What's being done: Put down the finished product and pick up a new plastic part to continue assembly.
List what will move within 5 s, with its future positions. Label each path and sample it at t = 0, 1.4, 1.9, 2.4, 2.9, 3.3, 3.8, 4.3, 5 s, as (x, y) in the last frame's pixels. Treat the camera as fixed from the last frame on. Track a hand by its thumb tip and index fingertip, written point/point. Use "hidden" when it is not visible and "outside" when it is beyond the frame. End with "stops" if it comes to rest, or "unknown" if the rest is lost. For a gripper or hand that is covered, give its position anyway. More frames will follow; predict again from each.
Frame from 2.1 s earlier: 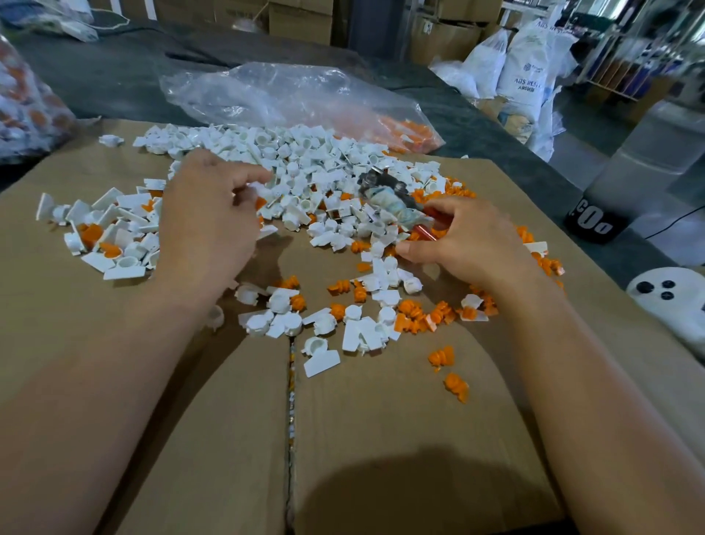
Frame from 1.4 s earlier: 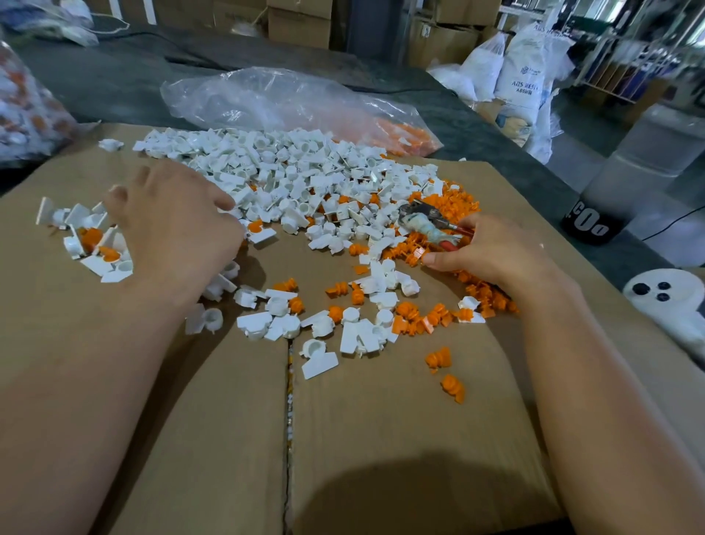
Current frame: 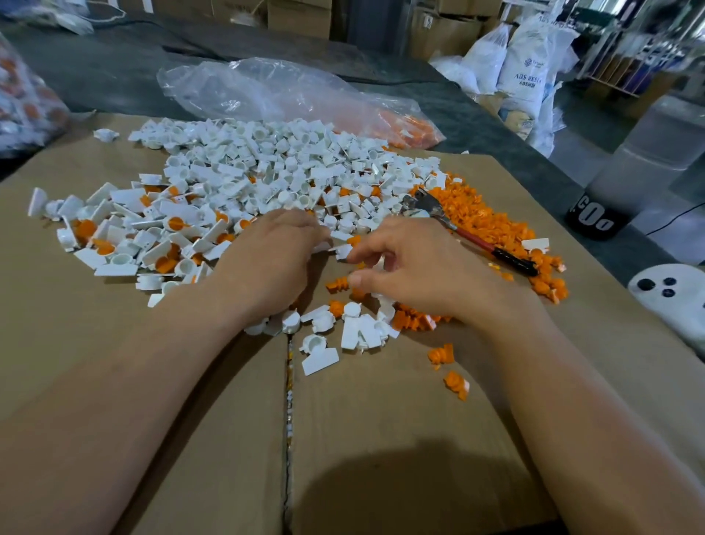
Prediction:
white plastic clip: hidden (345, 229) (348, 223) (347, 224) (348, 227) (339, 225) (327, 212) stops
left hand: (309, 237)/(333, 219) (344, 258)/(355, 214) (354, 243)/(365, 209) (356, 239)/(360, 217) (355, 240)/(362, 215) (343, 217)/(353, 210) (336, 226)/(333, 219) (346, 232)/(338, 229) (345, 237)/(335, 235)
right hand: (340, 270)/(337, 253) (355, 216)/(361, 212) (361, 211)/(366, 209) (357, 216)/(356, 216) (352, 227)/(355, 223) (341, 225)/(347, 208) (329, 245)/(338, 192) (342, 238)/(342, 191) (343, 244)/(334, 199)

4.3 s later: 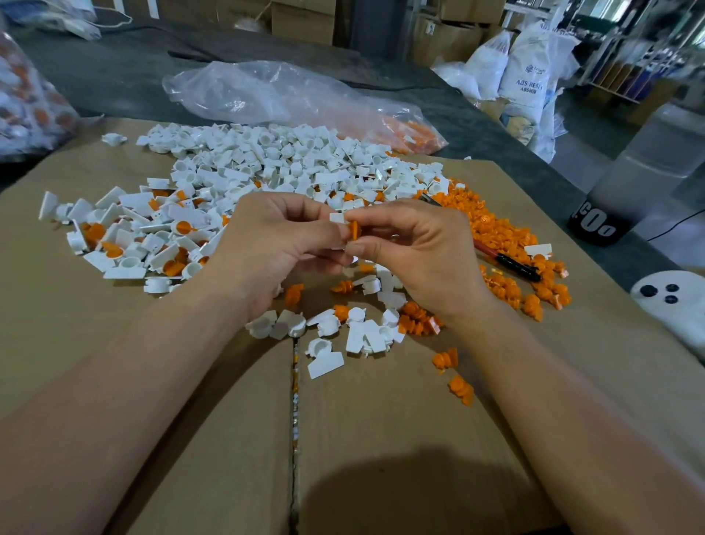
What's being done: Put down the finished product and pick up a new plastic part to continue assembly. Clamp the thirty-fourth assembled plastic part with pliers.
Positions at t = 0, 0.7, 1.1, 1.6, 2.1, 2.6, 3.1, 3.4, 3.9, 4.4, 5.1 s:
pliers with taped red and black handles: (496, 256) (496, 256) (496, 256) (496, 256) (496, 256) (440, 237) (443, 236) (441, 227) (419, 189) (377, 215) (375, 222)
white plastic clip: (338, 220) (335, 221) (335, 224) (340, 223) (336, 222) (332, 219) (333, 219) (327, 213) (306, 188) (301, 179) (302, 185)
orange plastic plug: (354, 229) (349, 229) (351, 230) (356, 232) (352, 230) (347, 227) (348, 226) (344, 221) (323, 191) (317, 180) (317, 185)
left hand: (352, 237)/(345, 234) (352, 241)/(342, 239) (350, 243)/(339, 234) (352, 240)/(346, 235) (352, 241)/(340, 236) (346, 235)/(336, 228) (348, 233)/(340, 226) (344, 229)/(335, 221) (325, 196)/(315, 194) (317, 181)/(306, 181) (317, 189)/(313, 191)
right hand: (348, 243)/(348, 197) (349, 248)/(341, 204) (345, 247)/(341, 200) (345, 250)/(349, 218) (367, 230)/(379, 214) (424, 246)/(451, 224) (425, 264)/(464, 259) (448, 254)/(464, 247) (435, 221)/(419, 198) (382, 250)/(376, 231) (384, 256)/(395, 256)

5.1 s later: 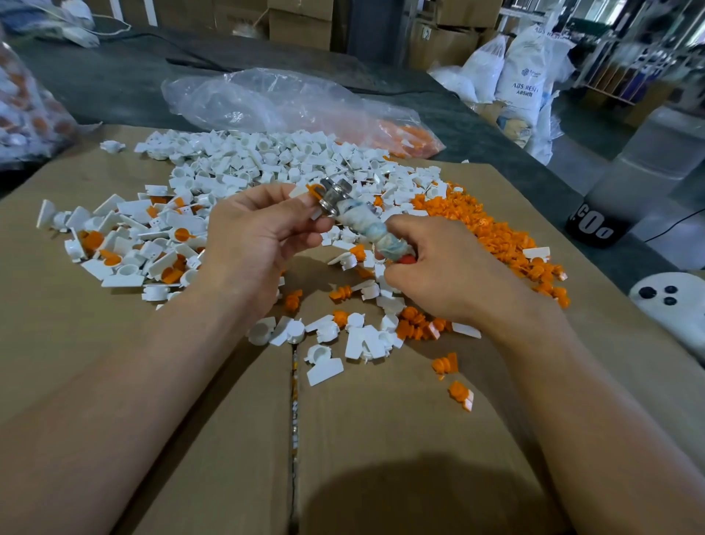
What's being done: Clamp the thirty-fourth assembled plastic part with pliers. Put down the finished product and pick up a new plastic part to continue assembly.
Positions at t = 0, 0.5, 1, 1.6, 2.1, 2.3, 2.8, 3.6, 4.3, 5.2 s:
pliers with taped red and black handles: (372, 228) (360, 232) (357, 234) (380, 220) (431, 221) (437, 229) (439, 242) (484, 260) stops
left hand: (314, 195)/(311, 198) (309, 202)/(305, 203) (306, 208)/(302, 208) (303, 202)/(296, 183) (230, 189)/(251, 172) (212, 210)/(231, 203) (314, 241)/(322, 234) (334, 277)/(357, 261) (337, 262)/(340, 246) (346, 248)/(337, 239)
right hand: (383, 261)/(393, 262) (356, 261)/(381, 265) (352, 261)/(378, 267) (360, 242)/(387, 231) (409, 238)/(448, 220) (414, 245)/(452, 227) (407, 255)/(447, 228) (385, 221)/(388, 209) (346, 253)/(334, 236) (327, 257)/(321, 227)

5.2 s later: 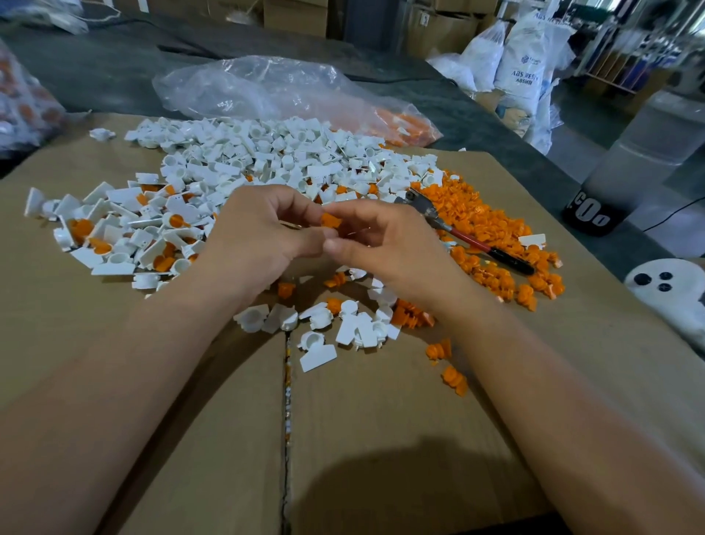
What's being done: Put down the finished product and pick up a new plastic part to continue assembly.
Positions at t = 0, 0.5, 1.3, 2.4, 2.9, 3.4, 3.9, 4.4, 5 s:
white plastic clip: hidden (327, 223) (324, 216) (336, 222) (332, 214) (329, 206) (326, 207) (327, 208) (317, 207)
orange plastic plug: (331, 221) (338, 223) (338, 216) (346, 222) (346, 214) (344, 212) (341, 215) (339, 218) (330, 218)
left hand: (340, 234)/(330, 224) (354, 238)/(339, 207) (357, 233)/(349, 190) (355, 246)/(350, 207) (343, 220)/(350, 193) (331, 214)/(338, 201) (341, 226)/(333, 210) (336, 228)/(338, 209) (327, 225)/(325, 215)
right hand: (321, 243)/(314, 212) (339, 221)/(332, 220) (342, 211)/(344, 208) (345, 211)/(354, 230) (337, 216)/(348, 224) (332, 224)/(338, 195) (326, 231)/(335, 203) (335, 233)/(338, 194) (338, 237)/(328, 190)

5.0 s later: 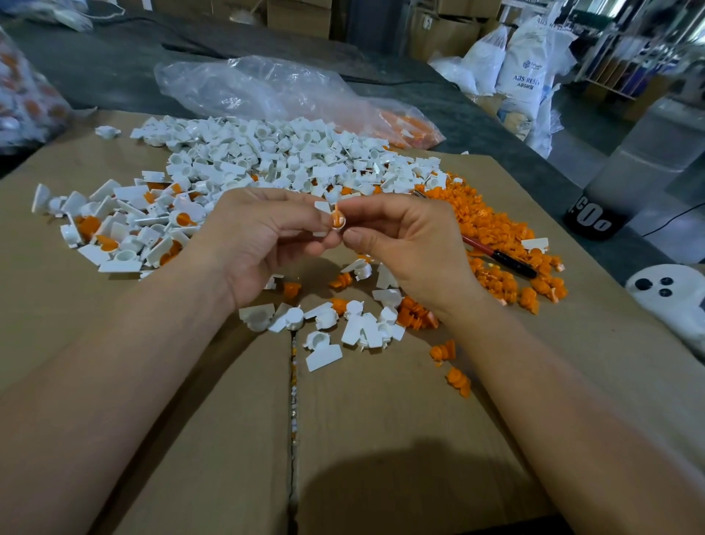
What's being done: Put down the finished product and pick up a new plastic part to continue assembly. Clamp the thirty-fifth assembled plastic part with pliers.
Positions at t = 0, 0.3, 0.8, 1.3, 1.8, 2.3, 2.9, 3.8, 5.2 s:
pliers with taped red and black handles: (481, 247) (481, 247) (481, 247) (481, 247) (481, 247) (481, 247) (481, 247) (481, 247) (437, 236)
left hand: (334, 226)/(332, 216) (336, 229)/(331, 215) (342, 231)/(334, 216) (337, 238)/(340, 218) (338, 236)/(338, 219) (341, 226)/(339, 213) (347, 231)/(344, 218) (345, 231)/(334, 224) (335, 218)/(326, 210)
right hand: (344, 238)/(336, 192) (342, 234)/(339, 213) (346, 232)/(340, 196) (337, 237)/(337, 190) (338, 241)/(339, 201) (336, 244)/(346, 191) (349, 227)/(357, 205) (340, 242)/(334, 182) (421, 253)/(460, 249)

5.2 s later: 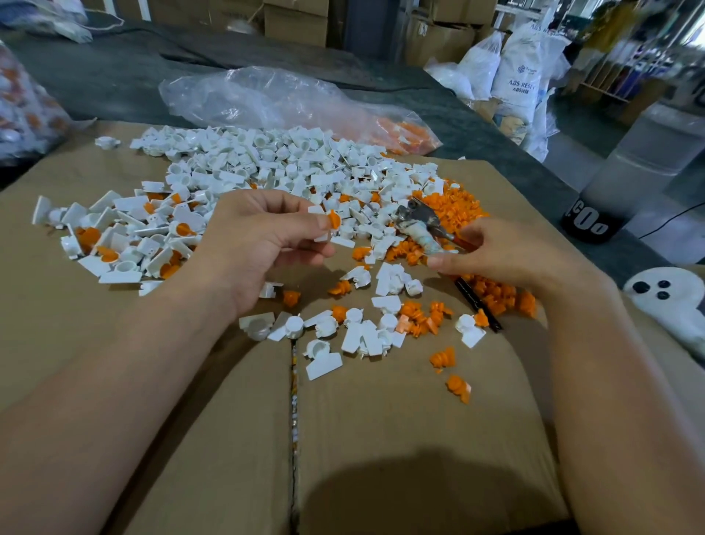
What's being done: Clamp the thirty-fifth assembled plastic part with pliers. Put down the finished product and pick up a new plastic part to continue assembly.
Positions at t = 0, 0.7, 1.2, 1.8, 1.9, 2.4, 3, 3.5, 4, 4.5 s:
pliers with taped red and black handles: (435, 243) (441, 184) (372, 214) (366, 222) (364, 222) (356, 225) (360, 214) (433, 216) (435, 228) (439, 241)
white plastic clip: (317, 213) (310, 202) (289, 177) (292, 182) (291, 183) (289, 189) (295, 188) hidden hidden hidden
orange plastic plug: (334, 220) (326, 208) (306, 177) (310, 182) (309, 183) (304, 188) (309, 188) hidden hidden hidden
left hand: (334, 227)/(325, 219) (325, 216)/(313, 212) (305, 179)/(298, 185) (313, 185)/(302, 187) (308, 186)/(302, 188) (304, 196)/(300, 198) (310, 197)/(299, 199) (204, 192)/(233, 157) (234, 206)/(259, 193) (337, 251)/(325, 208)
right hand: (420, 259)/(458, 254) (450, 221)/(457, 234) (377, 249)/(385, 236) (371, 261)/(374, 252) (369, 263)/(370, 254) (356, 257)/(366, 259) (345, 244)/(379, 245) (416, 240)/(450, 206) (415, 250)/(452, 221) (405, 254)/(446, 238)

